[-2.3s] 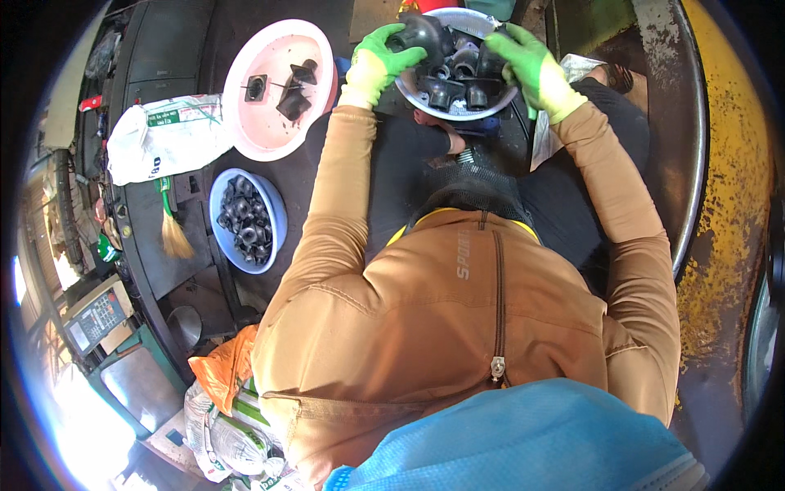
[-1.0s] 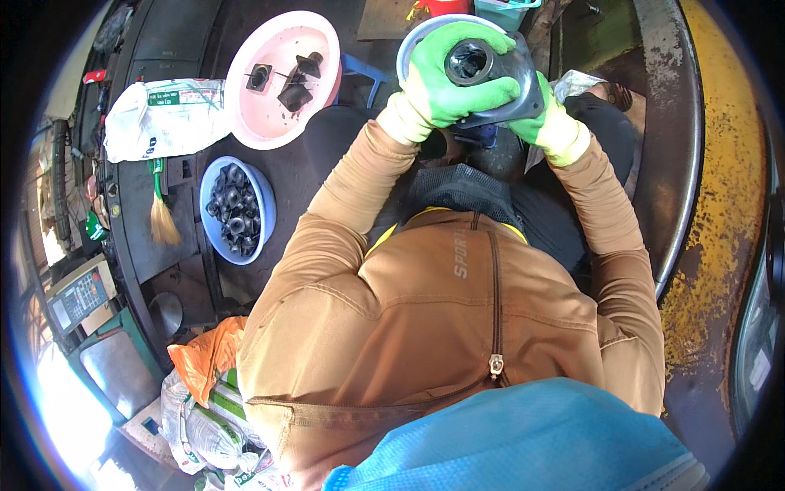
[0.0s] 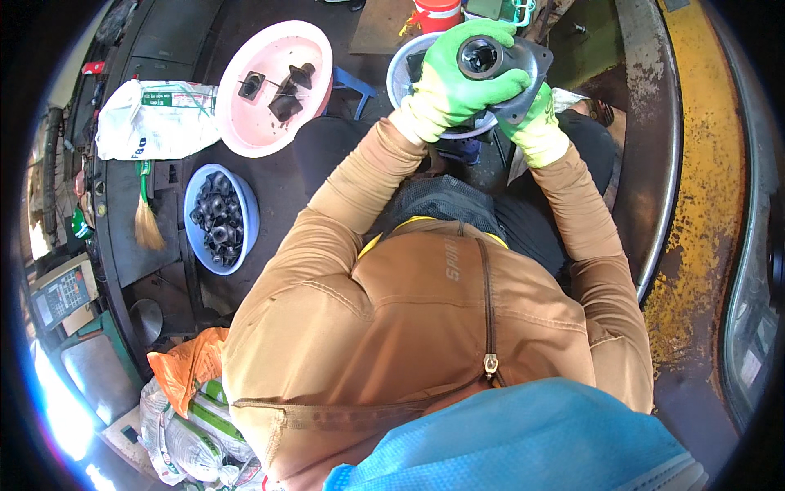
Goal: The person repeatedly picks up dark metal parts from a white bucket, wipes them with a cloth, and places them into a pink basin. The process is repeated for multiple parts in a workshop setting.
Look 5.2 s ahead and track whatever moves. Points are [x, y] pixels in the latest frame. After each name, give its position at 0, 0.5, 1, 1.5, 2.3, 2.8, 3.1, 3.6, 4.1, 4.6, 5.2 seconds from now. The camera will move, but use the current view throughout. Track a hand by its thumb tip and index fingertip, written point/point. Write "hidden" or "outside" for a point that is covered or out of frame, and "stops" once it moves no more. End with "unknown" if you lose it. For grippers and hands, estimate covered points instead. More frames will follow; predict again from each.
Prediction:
black horn-shaped part with square flange: [497, 68] [483, 85] [480, 108] [504, 64] [485, 117] [499, 61] [501, 77] [482, 125] [459, 58] [485, 82] [450, 57]
trimming knife with black and green handle: hidden hidden hidden hidden hidden hidden hidden hidden [546, 50] [544, 60] [542, 74]
left hand: [518, 85]/[508, 44] [500, 109]/[508, 72] [463, 140]/[513, 117] [527, 83]/[512, 40] [479, 140]/[518, 114] [520, 86]/[505, 36] [517, 110]/[522, 57] [483, 154]/[522, 124] [469, 54]/[473, 44] [482, 105]/[492, 67] [482, 71]/[455, 35]
right hand: [479, 89]/[481, 61] [471, 113]/[463, 75] [470, 122]/[456, 86] [482, 71]/[491, 43] [477, 123]/[458, 89] [482, 84]/[487, 53] [473, 97]/[476, 56] [480, 131]/[456, 99] [523, 52]/[519, 46] [476, 86]/[487, 53] [536, 47]/[519, 40]

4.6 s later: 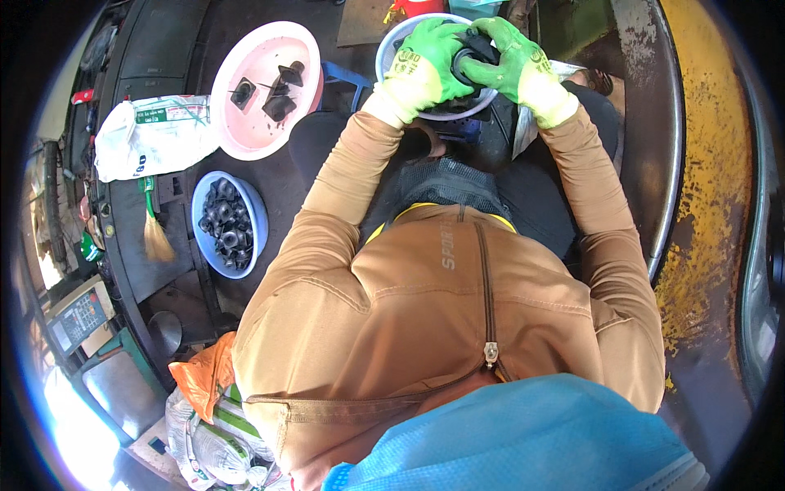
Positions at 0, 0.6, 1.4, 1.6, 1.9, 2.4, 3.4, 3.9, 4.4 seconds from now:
black horn-shaped part with square flange: [472, 59] [433, 37] [415, 28] [421, 39] [434, 58] [444, 75] [440, 38] [424, 30] [273, 140]
trimming knife with black and green handle: [531, 30] [530, 44] [523, 40] hidden hidden hidden [477, 106] [522, 56] [541, 60]
left hand: [472, 82]/[477, 42] [467, 48]/[435, 15] [439, 31]/[432, 8] [453, 54]/[427, 18] [460, 79]/[442, 40] [455, 96]/[448, 65] [434, 41]/[439, 10] [446, 45]/[422, 13] [294, 151]/[272, 137]
right hand: [463, 63]/[471, 29] [520, 18]/[501, 12] [523, 20]/[511, 12] [504, 31]/[491, 18] [481, 64]/[465, 45] [475, 69]/[464, 52] [448, 55]/[437, 67] [527, 16]/[506, 19] [535, 21]/[515, 25]

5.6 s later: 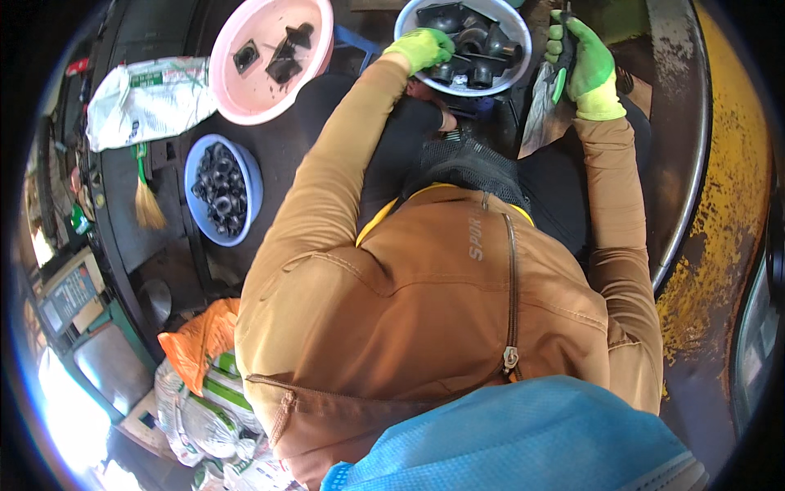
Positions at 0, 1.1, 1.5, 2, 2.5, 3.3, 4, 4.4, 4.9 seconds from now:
black horn-shaped part with square flange: [444, 52] [490, 28] [500, 38] [493, 69] [517, 25] [503, 82] [519, 38] [511, 46] [547, 35]
left hand: [446, 58]/[451, 50] [522, 39]/outside [521, 50]/[511, 12] [487, 92]/[532, 60] [550, 57]/outside [484, 123]/[536, 95] [545, 64]/[530, 4] [532, 80]/[537, 26] [521, 56]/outside
right hand: [569, 25]/[552, 17] [483, 53]/[491, 21] [484, 56]/[477, 20] [492, 74]/[471, 55] [504, 36]/[512, 6] [492, 93]/[475, 56] [505, 51]/[498, 15] [500, 69]/[494, 31] [531, 53]/[522, 19]

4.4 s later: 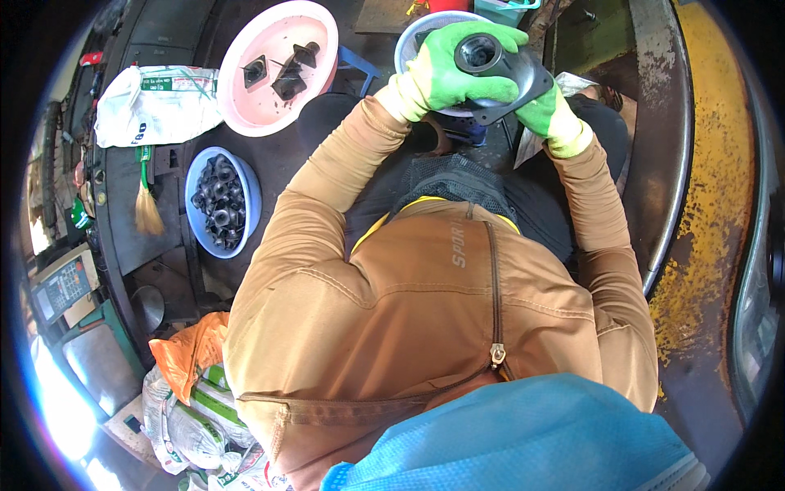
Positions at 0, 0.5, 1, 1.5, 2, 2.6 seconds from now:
black horn-shaped part with square flange: [495, 68] [529, 56] [514, 83] [413, 22] [459, 2] [560, 102]
trimming knife with black and green handle: hidden hidden hidden [492, 116] outside hidden
yellow and grey sliding machine door with window: [729, 258] [729, 258] [729, 258] [729, 258] [729, 258] [767, 215]
left hand: [513, 98]/[518, 47] [501, 75]/[537, 2] [524, 103]/[534, 59] [476, 68]/[496, 36] [469, 3]/outside [550, 61]/[592, 90]
right hand: [487, 91]/[482, 54] [514, 74]/[506, 42] [475, 104]/[484, 55] [510, 106]/[483, 120] outside unknown

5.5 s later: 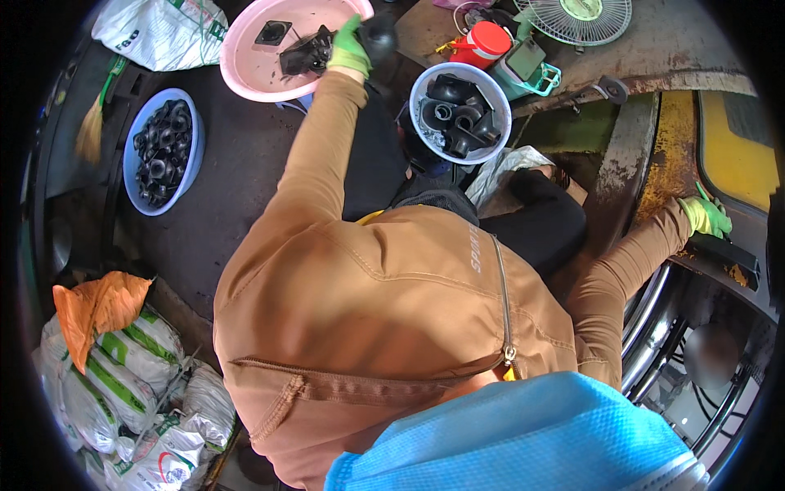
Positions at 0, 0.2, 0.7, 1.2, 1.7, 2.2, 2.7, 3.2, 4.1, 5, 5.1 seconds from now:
black horn-shaped part with square flange: [375, 39] [439, 92] [448, 119] [426, 141] [417, 142] [417, 142] [415, 143] [414, 144] [450, 113] [517, 126] [517, 126]
trimming knife with black and green handle: [708, 200] [707, 234] [699, 317] [660, 382] [656, 398] [655, 400] [655, 403] [653, 404] [663, 382] [517, 176] [515, 176]
yellow and grey sliding machine door with window: [724, 166] [725, 208] [708, 304] [680, 341] stops
left hand: [362, 22]/[371, 21] [432, 64]/[449, 68] [437, 100]/[453, 100] [435, 156]/[446, 145] [421, 159]/[432, 136] [427, 141]/[430, 131] [420, 122]/[429, 128] [420, 122]/[428, 128] [459, 118]/[465, 105] [531, 131]/[534, 92] [510, 89]/[516, 76]
right hand: [726, 227]/[723, 211] [720, 261]/[719, 248] [714, 324]/[723, 302] [670, 395]/[688, 376] [663, 415]/[684, 395] [661, 422]/[683, 404] [658, 426]/[683, 404] [653, 429]/[682, 402] [670, 401]/[692, 373] [536, 138]/[526, 133] [534, 138]/[526, 129]

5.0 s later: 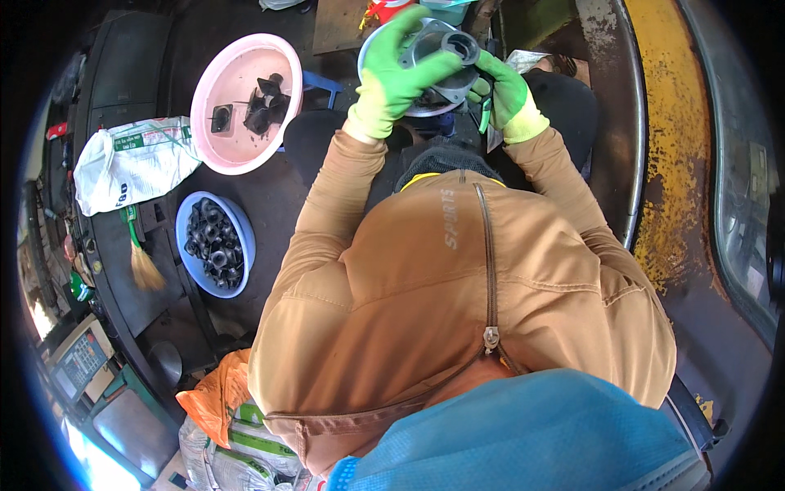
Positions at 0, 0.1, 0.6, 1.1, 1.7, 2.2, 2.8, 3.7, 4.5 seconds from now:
black horn-shaped part with square flange: [444, 58] [444, 58] [416, 76] [417, 81] [414, 64] [410, 45] [410, 62] [399, 57] [418, 50]
trimming knife with black and green handle: [486, 102] [482, 104] [460, 59] [454, 66] [451, 63] [466, 96] [450, 65] [446, 55] [475, 113]
left hand: [450, 56]/[430, 15] [395, 37]/[407, 13] [376, 32]/[425, 31] [402, 31]/[440, 34] [390, 31]/[410, 8] [422, 84]/[385, 2] [348, 42]/[415, 26] [389, 50]/[389, 8] [443, 76]/[418, 31]
right hand: [478, 52]/[464, 55] [474, 54]/[460, 52] [473, 68]/[460, 49] [469, 75]/[457, 56] [449, 70]/[442, 58] [450, 65]/[425, 79] [457, 74]/[448, 50] [451, 67]/[437, 47] [459, 69]/[432, 87]

